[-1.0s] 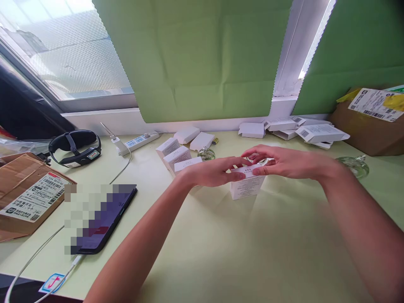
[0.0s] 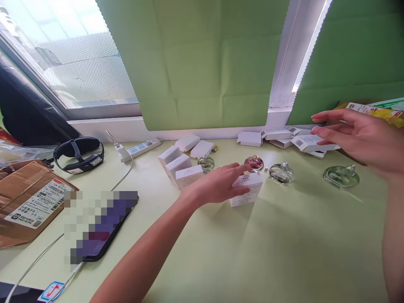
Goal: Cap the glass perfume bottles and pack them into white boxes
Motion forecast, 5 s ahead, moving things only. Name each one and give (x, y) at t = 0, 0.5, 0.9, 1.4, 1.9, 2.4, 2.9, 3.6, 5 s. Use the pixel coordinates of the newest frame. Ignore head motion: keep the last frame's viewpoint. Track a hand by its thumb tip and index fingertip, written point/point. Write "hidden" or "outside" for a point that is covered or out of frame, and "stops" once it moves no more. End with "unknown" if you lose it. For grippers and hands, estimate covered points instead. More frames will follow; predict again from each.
white perfume box with printed text: (246, 190) (234, 155) (226, 145) stops
white box with green flower picture: (314, 143) (314, 143) (314, 143) (307, 141) (321, 126) (239, 184) (245, 190) (246, 192) (244, 201)
left hand: (250, 187)/(254, 170) (236, 146)/(235, 137) (226, 139)/(226, 133) (230, 131)/(229, 123) (242, 204)/(248, 187) (223, 179)/(226, 176) (227, 179)/(227, 175) (228, 180)/(229, 178) (229, 182)/(231, 181)

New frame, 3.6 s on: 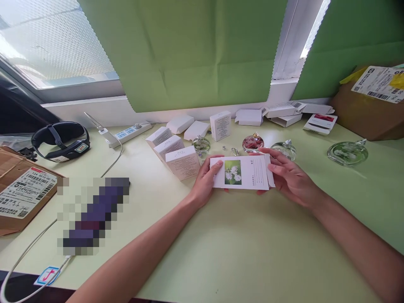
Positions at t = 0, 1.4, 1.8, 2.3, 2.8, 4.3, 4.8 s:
white box with green flower picture: (243, 173) (240, 182) (239, 182) (244, 182) (267, 170) stops
round pale green glass perfume bottle: (347, 152) (347, 152) (347, 152) (347, 152) (352, 150) (239, 187) (240, 187)
small spray nozzle: (224, 148) (224, 148) (224, 148) (224, 148) (224, 148) (234, 153) (237, 177)
left hand: (224, 161)/(224, 159) (225, 163)/(227, 162) (225, 163)/(228, 164) (230, 173)/(225, 158) (237, 182)/(237, 184) (235, 155)/(235, 153) (233, 181)/(238, 175)
right hand: (269, 164)/(261, 149) (263, 183)/(245, 162) (260, 204)/(245, 160) (354, 141)/(363, 135) (343, 147)/(354, 145) (237, 192)/(233, 183) (238, 194)/(234, 170)

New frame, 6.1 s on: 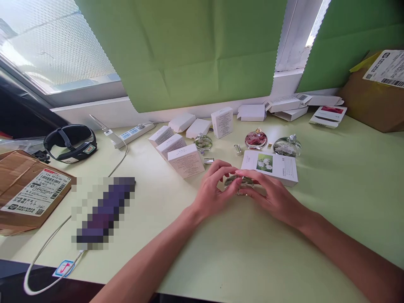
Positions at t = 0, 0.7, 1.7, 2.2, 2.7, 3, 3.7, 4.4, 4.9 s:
white box with green flower picture: (270, 166) (270, 166) (270, 166) (270, 166) (270, 166) (270, 166) (266, 165) (289, 170) (302, 184)
silver perfume cap: (238, 149) (238, 149) (238, 149) (239, 149) (239, 148) (242, 168) (237, 176) stops
left hand: (240, 180)/(241, 174) (239, 179)/(242, 174) (226, 160)/(235, 153) (230, 158)/(239, 155) (239, 155)/(244, 151) (242, 178)/(246, 173) (250, 175)/(245, 181) (247, 173)/(242, 184) (243, 193)/(249, 171)
right hand: (245, 193)/(235, 174) (245, 193)/(237, 179) (247, 192)/(237, 178) (246, 192)/(237, 174) (241, 191)/(245, 161) (241, 191)/(245, 160) (262, 177)/(260, 154) (315, 170)/(273, 158) (331, 182)/(287, 167)

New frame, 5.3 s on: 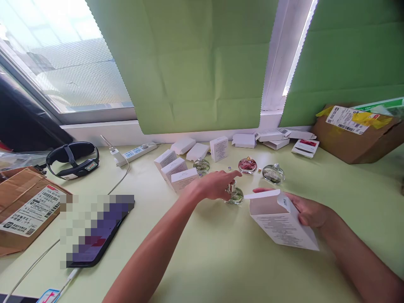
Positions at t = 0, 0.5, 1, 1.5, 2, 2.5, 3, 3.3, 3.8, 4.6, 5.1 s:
white box with green flower picture: (282, 221) (281, 219) (275, 218) (278, 240) stops
round pale green glass perfume bottle: (234, 196) (231, 189) (231, 189) (231, 189) (231, 189) (231, 189) (231, 189) (232, 189) (228, 181) (225, 184) (225, 184)
silver perfume cap: (232, 187) (231, 179) (231, 179) (231, 179) (231, 179) (231, 179) (231, 179) (231, 179) (227, 173) stops
plain white cardboard box insert: (183, 146) (183, 146) (183, 146) (186, 144) (185, 135) (218, 153) (280, 188) (275, 183) (269, 186) (257, 186) (258, 186)
left hand: (229, 198)/(240, 178) (213, 150)/(213, 132) (183, 152)/(175, 137) (188, 152)/(180, 138) (185, 130)/(182, 126) (248, 194)/(254, 198) (236, 193)/(232, 173) (236, 193)/(228, 169) (230, 185)/(225, 165) (246, 198)/(247, 182) (248, 198)/(246, 180)
right hand: (306, 222)/(256, 194) (294, 213)/(265, 197) (275, 199)/(257, 174) (257, 195)/(251, 193) (268, 180)/(263, 178) unknown

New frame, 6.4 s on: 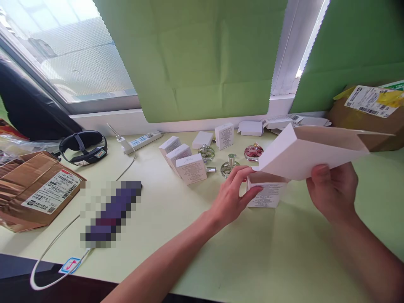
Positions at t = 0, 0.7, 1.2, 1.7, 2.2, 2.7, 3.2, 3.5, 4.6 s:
white box with green flower picture: (266, 192) (264, 192) (263, 193) (263, 192) (264, 194) (263, 189) (261, 189) stops
plain white cardboard box insert: (312, 153) (282, 163) (280, 157) (279, 162) (274, 165) (279, 171) (276, 170) (260, 173) (260, 190)
left hand: (260, 189)/(257, 172) (261, 189)/(256, 166) (260, 190)/(256, 166) (257, 185)/(254, 166) (256, 185)/(253, 168) (256, 186)/(255, 169) (256, 188)/(255, 167) (256, 188)/(249, 166) (250, 202)/(248, 177)
right hand: (313, 163)/(307, 146) (286, 168)/(286, 164) (285, 165)/(284, 155) (283, 167)/(281, 159) (278, 176)/(277, 168) (306, 157)/(277, 156) (301, 154)/(281, 154) (274, 168)/(269, 161) (263, 200)/(250, 174)

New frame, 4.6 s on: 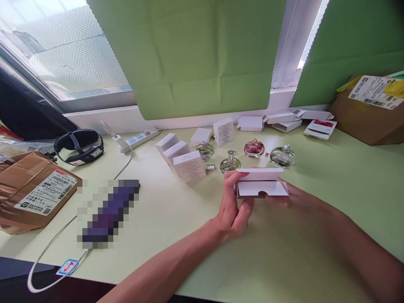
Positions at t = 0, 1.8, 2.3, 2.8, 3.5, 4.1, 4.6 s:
white box with green flower picture: (260, 185) (265, 183) (264, 184) (264, 184) (257, 181) (255, 180) (251, 188)
plain white cardboard box insert: (261, 189) (266, 186) (264, 183) (265, 184) (259, 181) (257, 176) hidden
left hand: (250, 201)/(249, 175) (249, 180)/(262, 177) (244, 181)/(262, 180) (247, 182)/(264, 182) (247, 177)/(257, 168) (239, 176)/(251, 177) (230, 166)/(240, 168)

